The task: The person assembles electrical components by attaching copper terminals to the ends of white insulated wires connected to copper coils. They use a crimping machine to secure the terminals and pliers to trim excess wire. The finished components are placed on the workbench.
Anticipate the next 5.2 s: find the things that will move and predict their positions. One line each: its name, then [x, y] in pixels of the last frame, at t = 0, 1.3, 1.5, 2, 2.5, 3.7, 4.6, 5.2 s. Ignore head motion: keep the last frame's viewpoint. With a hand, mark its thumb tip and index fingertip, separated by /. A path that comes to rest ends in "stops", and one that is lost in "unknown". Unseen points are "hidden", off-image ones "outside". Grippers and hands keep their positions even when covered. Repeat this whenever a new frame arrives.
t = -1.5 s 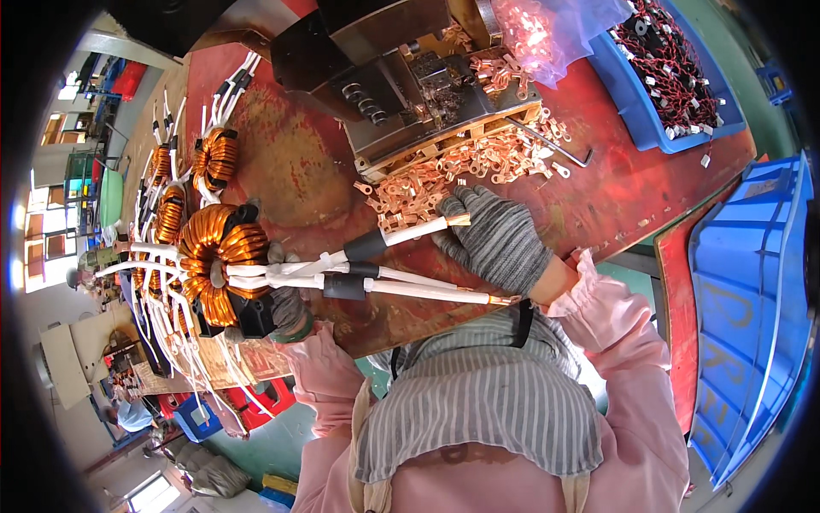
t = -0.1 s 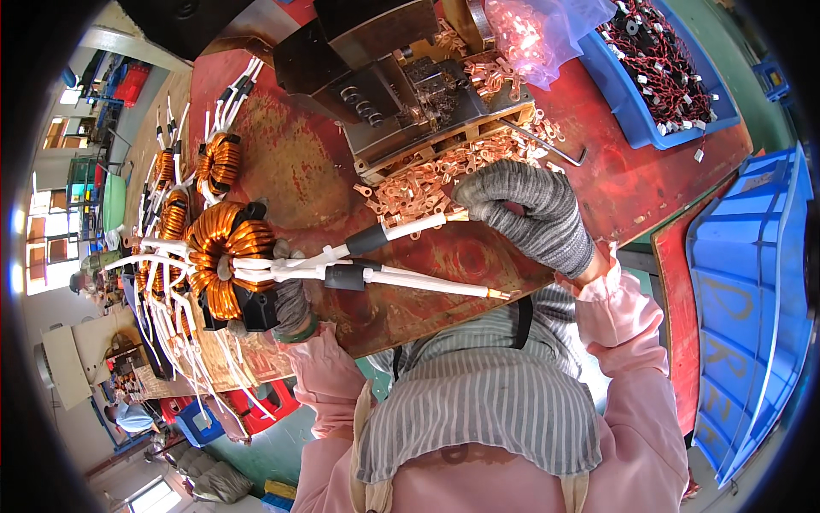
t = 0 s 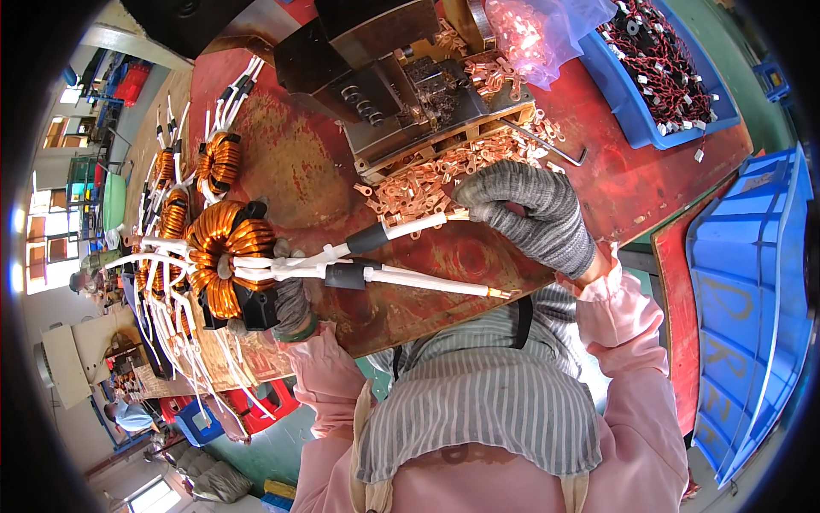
copper toroidal coil with white wires: [232, 262] [213, 230] [213, 225] [211, 224] [214, 226] [209, 268] [282, 323] [288, 318]
copper ring terminal: [459, 214] [422, 121] [412, 114] [409, 102] [394, 116] hidden hidden hidden
left hand: [237, 338]/[237, 272] [210, 290]/[206, 224] [207, 279]/[204, 220] [202, 279]/[201, 220] [205, 281]/[203, 221] [218, 332]/[205, 265] [279, 375]/[278, 358] [419, 308]/[416, 290]
right hand: [479, 213]/[467, 196] [445, 113]/[437, 105] [437, 103]/[429, 95] [425, 92]/[420, 85] [445, 77]/[444, 69] [464, 255]/[451, 233] [466, 280]/[441, 268] [457, 294]/[435, 283]

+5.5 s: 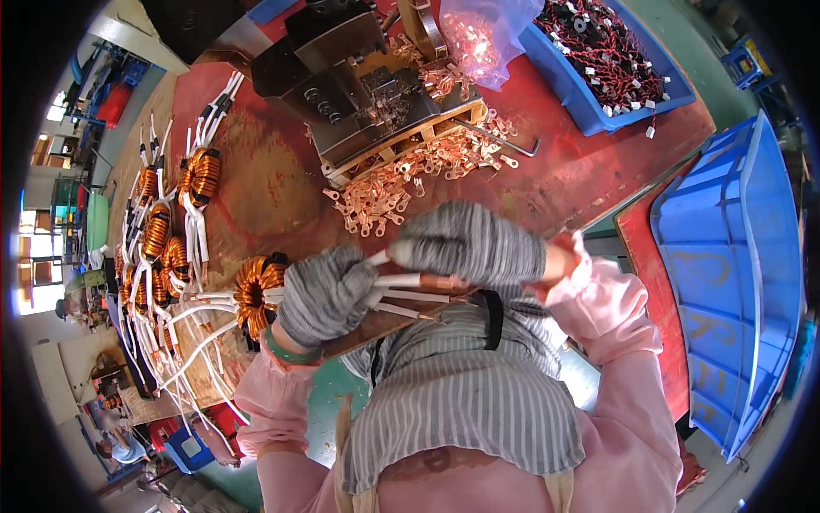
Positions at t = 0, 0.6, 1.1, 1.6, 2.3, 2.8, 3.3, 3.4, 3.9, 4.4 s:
copper toroidal coil with white wires: [261, 295] [266, 297] [269, 300] [271, 298] [273, 288] [270, 270] [305, 254] [304, 256] [285, 262] [252, 283]
copper ring terminal: hidden [443, 255] [451, 247] [447, 244] [454, 243] [490, 217] [516, 217] [516, 216] [486, 203] [445, 187]
blue-handled cutting pliers: hidden hidden hidden hidden hidden hidden hidden hidden [100, 259] [551, 146]
left hand: [382, 288]/[372, 269] [416, 266]/[421, 236] [432, 264]/[429, 238] [431, 264]/[435, 240] [431, 263]/[439, 242] [459, 228]/[487, 206] [479, 222]/[497, 204] [476, 224]/[493, 206] [470, 230]/[486, 214] [426, 210]/[440, 192]
right hand: [421, 267]/[397, 251] [462, 240]/[453, 267] [460, 226]/[450, 255] [464, 236]/[452, 239] [475, 242]/[458, 238] [337, 197]/[327, 149] unknown

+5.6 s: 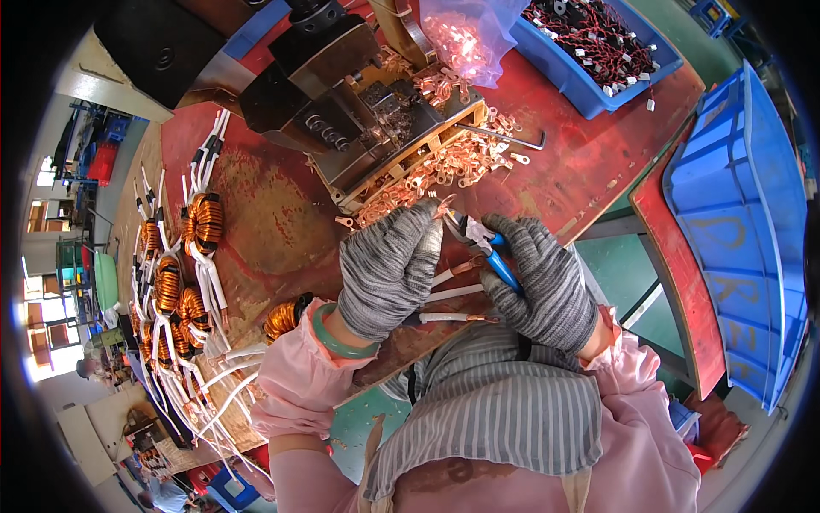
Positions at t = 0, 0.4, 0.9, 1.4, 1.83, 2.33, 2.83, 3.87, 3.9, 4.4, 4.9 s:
copper ring terminal: [443, 206] [449, 203] [445, 195] [446, 205] [451, 203] [441, 196] [445, 197] [455, 215] [456, 215] [459, 219] [456, 210]
blue-handled cutting pliers: [486, 242] [485, 247] [500, 231] [492, 245] [492, 245] [488, 228] [484, 230] [498, 248] [499, 249] [500, 255] [496, 258]
left hand: [432, 231]/[432, 204] [435, 227]/[434, 198] [430, 218]/[433, 197] [434, 227]/[436, 200] [434, 231]/[438, 200] [425, 226]/[432, 208] [433, 229]/[435, 211] [445, 239]/[441, 218] [444, 238]/[441, 218] [444, 243]/[446, 213] [444, 232]/[442, 209]
right hand: [495, 275]/[496, 221] [487, 277]/[495, 231] [484, 271]/[492, 255] [490, 273]/[499, 226] [491, 268]/[501, 248] [499, 245]/[506, 197] [487, 249]/[497, 223] [498, 275]/[509, 253] [498, 276]/[509, 254] [497, 284]/[508, 255] [489, 281]/[500, 262]

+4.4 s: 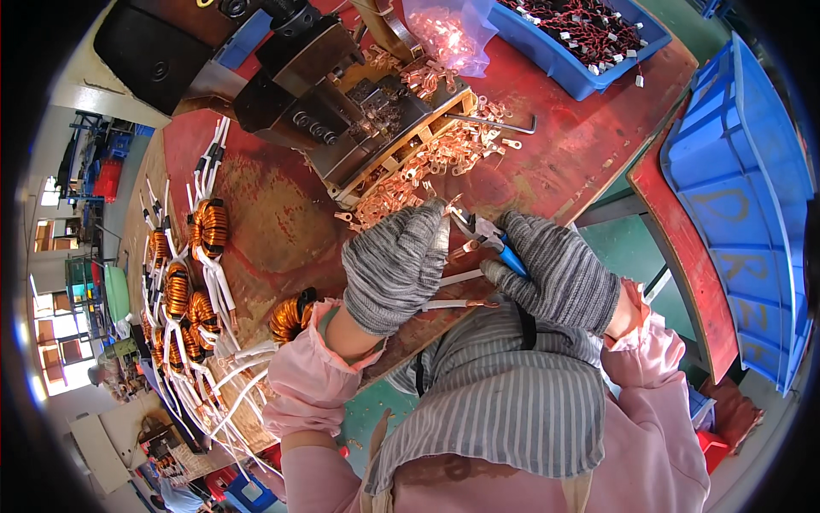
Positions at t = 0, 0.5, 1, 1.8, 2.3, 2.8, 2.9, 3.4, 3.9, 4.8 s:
copper toroidal coil with white wires: [292, 317] [293, 318] [292, 319] [291, 321] [290, 317] [287, 322] [281, 330] [293, 323] [292, 326] [301, 314]
blue-handled cutting pliers: [496, 240] [492, 242] [497, 241] [584, 192] [487, 220] [595, 155] [587, 161] [85, 246] hidden hidden
left hand: [438, 230]/[437, 200] [438, 220]/[434, 196] [439, 225]/[438, 197] [434, 221]/[434, 199] [430, 221]/[430, 201] [441, 224]/[442, 202] [456, 228]/[457, 207] [501, 238]/[501, 226] [499, 241]/[505, 221] [529, 233]/[535, 197]
right hand: [494, 269]/[504, 239] [485, 266]/[496, 247] [493, 269]/[498, 239] [543, 241]/[540, 229] [489, 232]/[502, 204] [557, 170]/[561, 180] [576, 155]/[582, 160] [55, 291]/[79, 279] [54, 170]/[56, 152] [126, 318]/[121, 304]

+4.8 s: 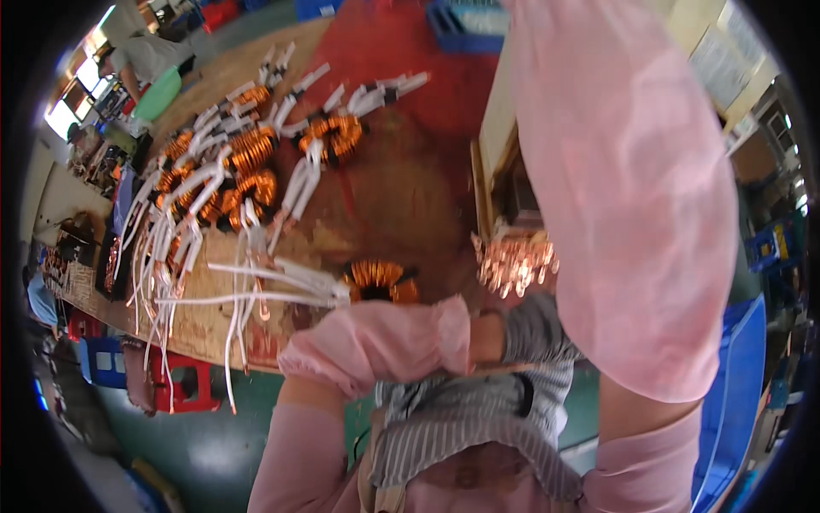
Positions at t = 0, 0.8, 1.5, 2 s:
copper toroidal coil with white wires: [378, 282] [410, 333] [380, 311] [402, 343]
left hand: [593, 339]/[608, 321] [491, 268]/[498, 229] [380, 299]/[385, 250] [388, 321]/[401, 296]
right hand: [303, 120]/[294, 102] [614, 301]/[611, 269] [486, 339]/[498, 320] [546, 395]/[528, 344]

